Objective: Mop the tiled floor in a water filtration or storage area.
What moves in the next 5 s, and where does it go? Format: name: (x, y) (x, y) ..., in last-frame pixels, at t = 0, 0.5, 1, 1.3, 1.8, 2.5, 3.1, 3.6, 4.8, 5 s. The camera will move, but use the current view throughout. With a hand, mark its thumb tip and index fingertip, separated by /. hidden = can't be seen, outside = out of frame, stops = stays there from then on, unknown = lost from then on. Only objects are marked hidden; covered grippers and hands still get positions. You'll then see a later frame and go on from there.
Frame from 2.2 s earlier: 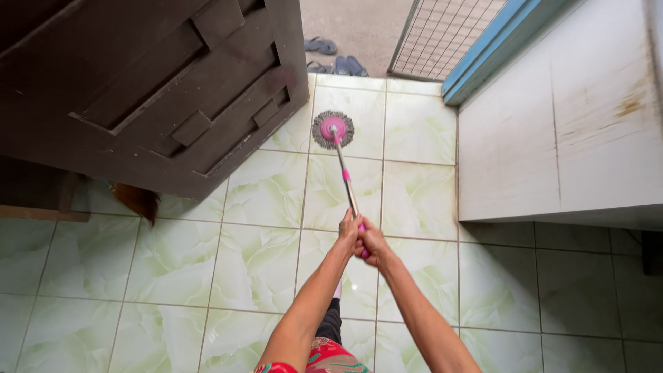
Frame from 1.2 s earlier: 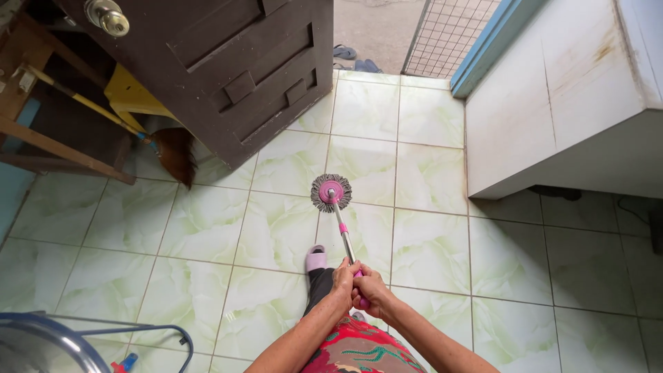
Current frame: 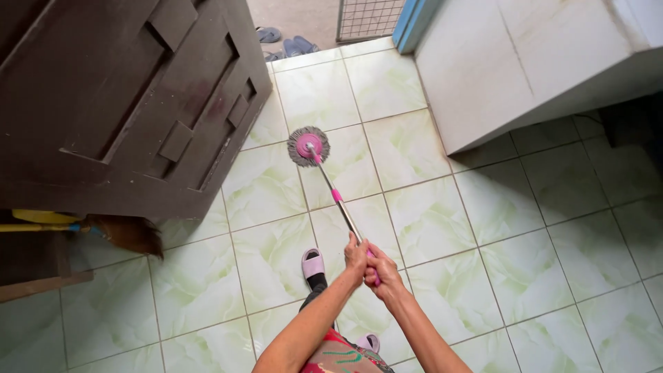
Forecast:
pink spin mop with metal handle: (337, 195) (392, 227) (467, 198) (482, 140) (481, 181) (530, 236) (584, 202) (611, 198) outside outside
left hand: (365, 239)/(351, 230) (413, 280)/(399, 265) (479, 245)/(471, 235) (489, 182)/(483, 180) (493, 230)/(478, 218) (554, 288)/(541, 276) (593, 256)/(574, 241) (604, 247)/(594, 245) (645, 214)/(627, 205) (644, 206)/(631, 199)
right hand: (364, 257)/(364, 242) (412, 300)/(412, 282) (479, 260)/(478, 245) (493, 193)/(491, 182) (499, 244)/(495, 231) (551, 303)/(546, 286) (599, 266)/(596, 254) (608, 251)/(607, 245) (662, 216)/(653, 211) outside/(648, 214)

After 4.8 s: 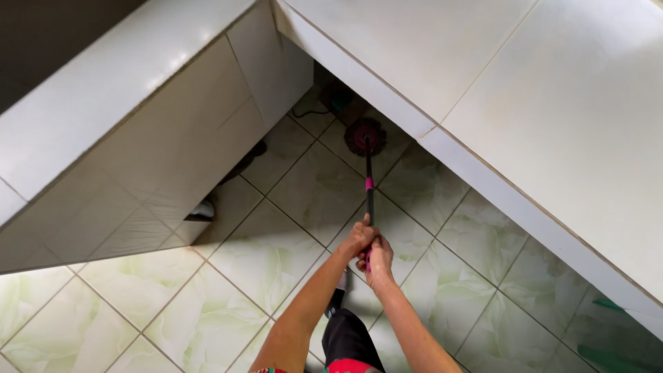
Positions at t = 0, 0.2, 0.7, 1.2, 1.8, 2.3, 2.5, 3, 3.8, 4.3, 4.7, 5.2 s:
pink spin mop with metal handle: (369, 183) (367, 182) (350, 251) (343, 254) (423, 173) (395, 229) (366, 260) (323, 225) (285, 357) outside (254, 339) outside
left hand: (377, 229)/(370, 219) (364, 231)/(361, 220) (319, 316)/(325, 304) (309, 314)/(313, 309) (407, 218)/(410, 213) (364, 286)/(366, 277) (346, 333)/(345, 321) (324, 287)/(323, 275) outside outside outside outside
right hand: (376, 238)/(372, 232) (378, 238)/(371, 236) (329, 291)/(338, 284) (322, 284)/(322, 283) (410, 210)/(415, 209) (369, 272)/(369, 273) (351, 314)/(352, 310) (327, 269)/(326, 270) outside outside (286, 367)/(289, 364) outside

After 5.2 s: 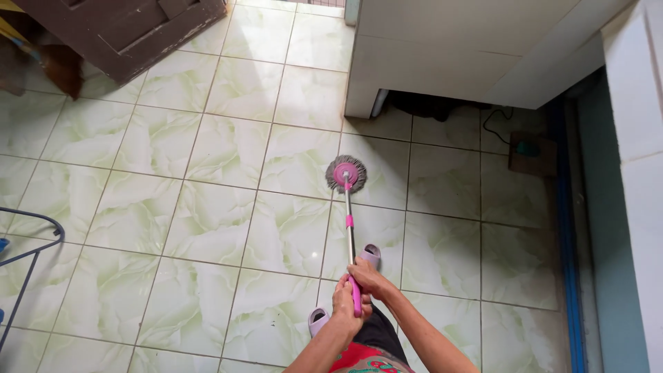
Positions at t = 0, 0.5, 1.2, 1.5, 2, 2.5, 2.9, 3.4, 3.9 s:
pink spin mop with metal handle: (349, 221) (361, 226) (367, 166) (369, 214) (363, 186) (358, 130) (372, 164) (353, 199) (280, 198)
left hand: (349, 279)/(353, 271) (382, 274)/(384, 279) (387, 211)/(384, 212) (409, 270)/(407, 275) (399, 226)/(399, 230) (382, 170)/(370, 170) (417, 188)/(421, 193) (401, 200)/(409, 202) (320, 200)/(314, 206)
right hand: (352, 265)/(353, 268) (382, 279)/(378, 280) (390, 215)/(383, 212) (410, 274)/(405, 260) (396, 227)/(392, 221) (382, 170)/(380, 159) (426, 189)/(417, 185) (412, 197)/(401, 199) (327, 200)/(318, 201)

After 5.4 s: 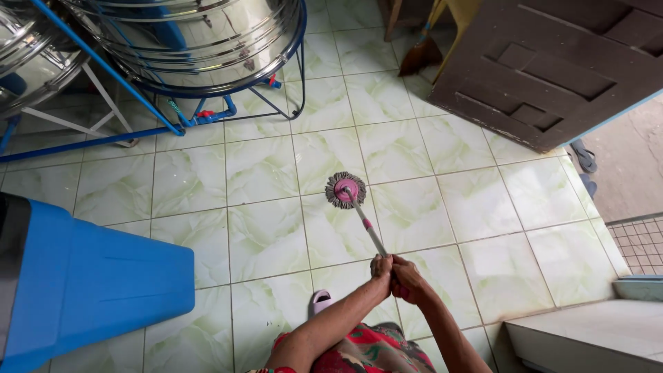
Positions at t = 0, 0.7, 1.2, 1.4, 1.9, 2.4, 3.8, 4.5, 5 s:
pink spin mop with metal handle: (367, 224) (338, 135) (319, 87) (317, 103) (296, 182) (266, 153) (203, 114) (214, 152) (122, 146)
left hand: (389, 256)/(391, 259) (357, 165)/(350, 164) (336, 118)/(335, 118) (337, 137)/(336, 134) (327, 206)/(324, 202) (299, 177)/(293, 181) (240, 138)/(235, 142) (264, 144)/(260, 157) (177, 151)/(173, 158)
right hand: (388, 263)/(380, 260) (354, 159)/(348, 156) (334, 112)/(328, 111) (336, 130)/(334, 129) (333, 210)/(329, 207) (299, 174)/(293, 174) (231, 130)/(236, 129) (259, 135)/(259, 140) (163, 139)/(161, 143)

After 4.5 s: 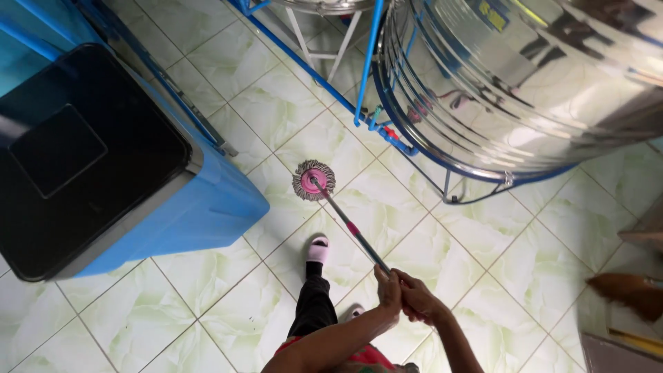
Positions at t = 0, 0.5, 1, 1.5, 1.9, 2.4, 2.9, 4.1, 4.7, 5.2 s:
pink spin mop with metal handle: (352, 228) (306, 138) (298, 171) (280, 152) (336, 204) (335, 151) (353, 166) outside outside outside
left hand: (393, 272)/(378, 265) (334, 179)/(326, 175) (344, 209)/(333, 208) (312, 192)/(311, 190) (353, 263)/(343, 250) (343, 203)/(337, 191) (344, 225)/(342, 209) outside outside outside
right hand: (396, 280)/(393, 270) (332, 178)/(330, 173) (344, 209)/(339, 201) (315, 192)/(311, 188) (354, 268)/(352, 260) (344, 208)/(344, 201) (341, 227)/(343, 220) outside outside outside

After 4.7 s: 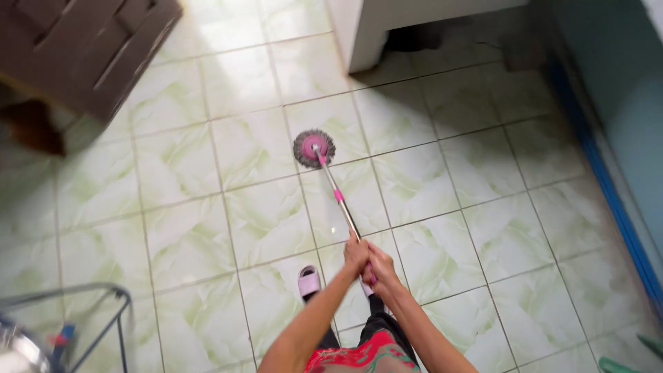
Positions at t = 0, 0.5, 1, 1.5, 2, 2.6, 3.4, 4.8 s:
pink spin mop with metal handle: (338, 196) (464, 207) (520, 160) (554, 113) (475, 155) (509, 180) (584, 161) (630, 157)
left hand: (363, 240)/(352, 228) (451, 254)/(449, 243) (502, 202)/(497, 199) (530, 156)/(529, 161) (418, 186)/(422, 186) (456, 203)/(460, 202) (538, 176)/(540, 174) (595, 178)/(583, 174)
right hand: (366, 250)/(361, 241) (451, 261)/(454, 255) (508, 204)/(508, 199) (526, 151)/(513, 156) (438, 176)/(429, 189) (462, 197)/(457, 199) (525, 179)/(528, 181) (579, 182)/(567, 184)

